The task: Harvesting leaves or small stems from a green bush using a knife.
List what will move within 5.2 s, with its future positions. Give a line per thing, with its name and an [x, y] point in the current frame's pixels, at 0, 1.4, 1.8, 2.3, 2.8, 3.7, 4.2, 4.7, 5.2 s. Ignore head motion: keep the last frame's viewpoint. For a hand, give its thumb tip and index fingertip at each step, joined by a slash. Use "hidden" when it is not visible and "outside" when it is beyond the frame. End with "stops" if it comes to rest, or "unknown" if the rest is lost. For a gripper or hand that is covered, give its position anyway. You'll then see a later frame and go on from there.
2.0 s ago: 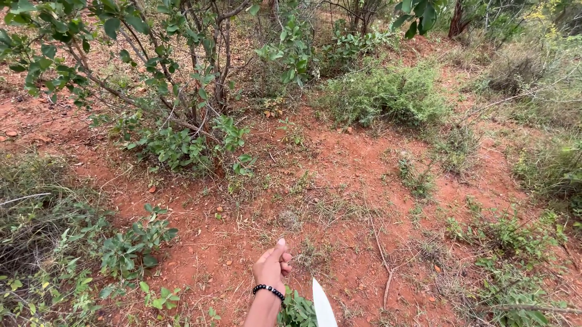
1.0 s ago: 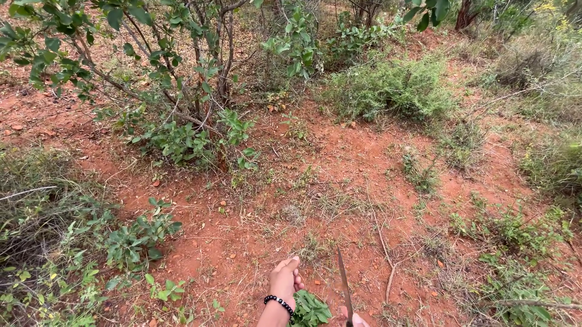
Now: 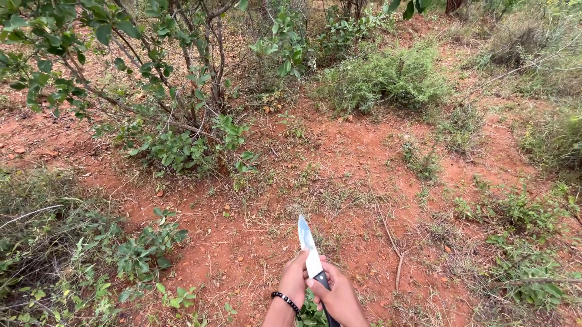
kitchen knife with black handle: [316, 268] [306, 271] [308, 267] [306, 267] [301, 271] [299, 282] [299, 290] [310, 273] [304, 271]
left hand: [304, 250]/[319, 256] [300, 258]/[309, 256] [303, 253]/[312, 250] [298, 252]/[308, 252] [292, 246]/[300, 250] [283, 244]/[292, 245] [257, 237]/[267, 239] [315, 270]/[316, 272] [306, 261]/[309, 264]
right hand: [309, 282]/[310, 269] [302, 275]/[303, 266] [305, 268]/[302, 265] [303, 270]/[303, 267] [300, 280]/[300, 276] [300, 298]/[301, 292] [303, 309]/[304, 303] [309, 288]/[309, 285] [305, 292]/[308, 285]

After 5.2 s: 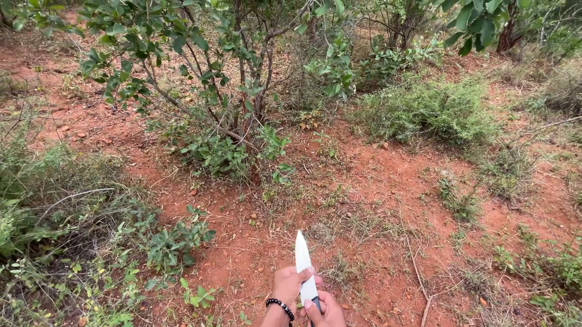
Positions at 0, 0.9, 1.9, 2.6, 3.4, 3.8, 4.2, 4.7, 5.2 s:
kitchen knife with black handle: [307, 280] [292, 282] [162, 299] outside outside outside hidden hidden hidden
left hand: [310, 268]/[313, 272] [285, 244]/[289, 245] [117, 268]/[125, 267] outside unknown
right hand: [307, 302]/[310, 295] [294, 299]/[297, 291] [160, 303]/[161, 302] outside outside outside unknown

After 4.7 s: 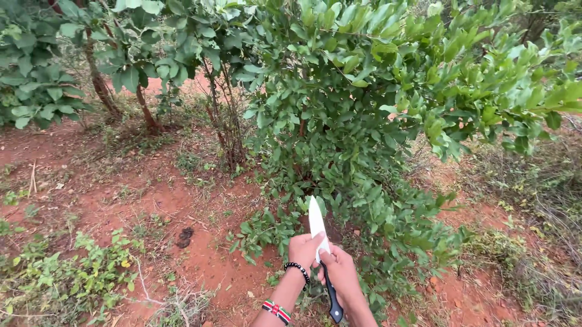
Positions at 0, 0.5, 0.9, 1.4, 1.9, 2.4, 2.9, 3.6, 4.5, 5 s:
kitchen knife with black handle: [323, 255] [305, 231] [294, 206] [282, 192] [278, 188] [295, 164] [309, 139] [307, 134] hidden hidden
left hand: [321, 232]/[326, 243] [300, 202]/[305, 207] [292, 179]/[294, 183] [278, 161]/[281, 164] [270, 145]/[273, 147] [275, 123]/[279, 128] [288, 110]/[288, 107] [298, 109]/[302, 117] [373, 42]/[371, 33] [317, 83]/[309, 77]
right hand: [321, 251]/[316, 254] [303, 231]/[299, 234] [292, 207]/[290, 210] [282, 195]/[280, 198] [278, 192]/[277, 194] [296, 169]/[295, 171] [309, 143]/[307, 147] [307, 139]/[305, 140] unknown

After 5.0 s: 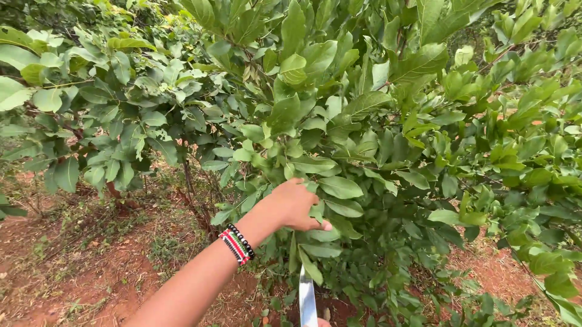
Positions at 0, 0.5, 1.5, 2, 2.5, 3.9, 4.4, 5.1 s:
kitchen knife with black handle: hidden [344, 277] [288, 155] [335, 180] [311, 214] [391, 251] [383, 187] [312, 199]
left hand: [329, 232]/[311, 207] [278, 228]/[267, 203] [329, 274]/[311, 253] [320, 280]/[298, 260] [306, 305]/[317, 270] [338, 181]/[347, 194] [350, 208]/[354, 215] [348, 246]/[343, 237]

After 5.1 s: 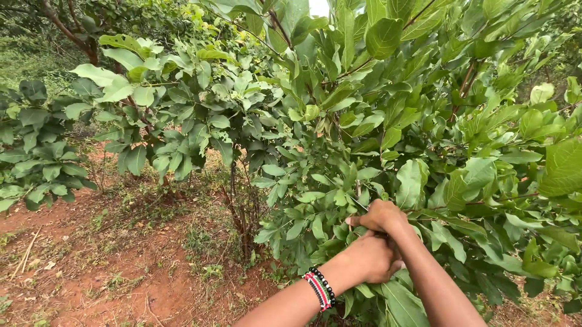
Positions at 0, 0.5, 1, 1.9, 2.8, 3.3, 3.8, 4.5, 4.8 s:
small bunch of green and yellowish leaves: [324, 127] [324, 127] hidden hidden [354, 146] [329, 203] [302, 246] [295, 319] [295, 313]
left hand: [401, 267]/[395, 257] [403, 252]/[403, 254] [334, 123]/[313, 117] [340, 108]/[330, 108] [355, 132]/[355, 139] [334, 186]/[331, 200] [304, 227]/[314, 237] [306, 310]/[313, 308] [297, 298]/[306, 301]
right hand: [348, 222]/[374, 219] [360, 224]/[374, 221] [356, 224]/[364, 218] [361, 223]/[371, 224] [362, 220]/[376, 214] [356, 218]/[372, 215] [359, 219]/[371, 218] [359, 226]/[375, 223] [363, 228]/[378, 225]

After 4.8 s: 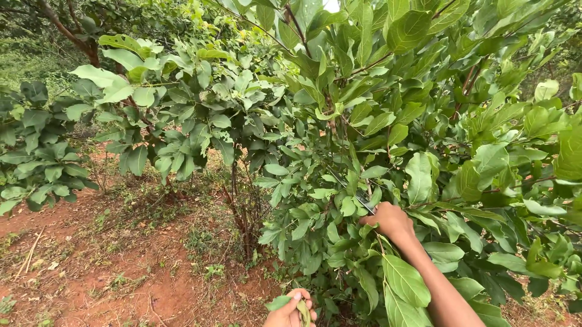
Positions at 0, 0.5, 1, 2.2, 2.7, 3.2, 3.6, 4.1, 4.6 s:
kitchen knife with black handle: [371, 210] [374, 212] [375, 213] [376, 213] [398, 215] [431, 217] [469, 220] [315, 273] outside
small bunch of green and yellowish leaves: [296, 308] [291, 244] [299, 203] [318, 186] [316, 204] [315, 219] [313, 240] hidden hidden
left hand: [298, 293]/[307, 296] [288, 229]/[293, 237] [262, 174]/[308, 198] [320, 164]/[321, 171] [313, 177]/[318, 184] [317, 187]/[319, 191] [315, 208]/[318, 213] [297, 256]/[308, 260] [261, 315]/outside
right hand: [362, 223]/[376, 220] [365, 225]/[380, 223] [365, 227]/[380, 223] [364, 225]/[378, 223] [392, 194]/[395, 200] [423, 179]/[439, 178] [465, 240]/[490, 226] [308, 280]/[309, 295] [283, 321]/outside

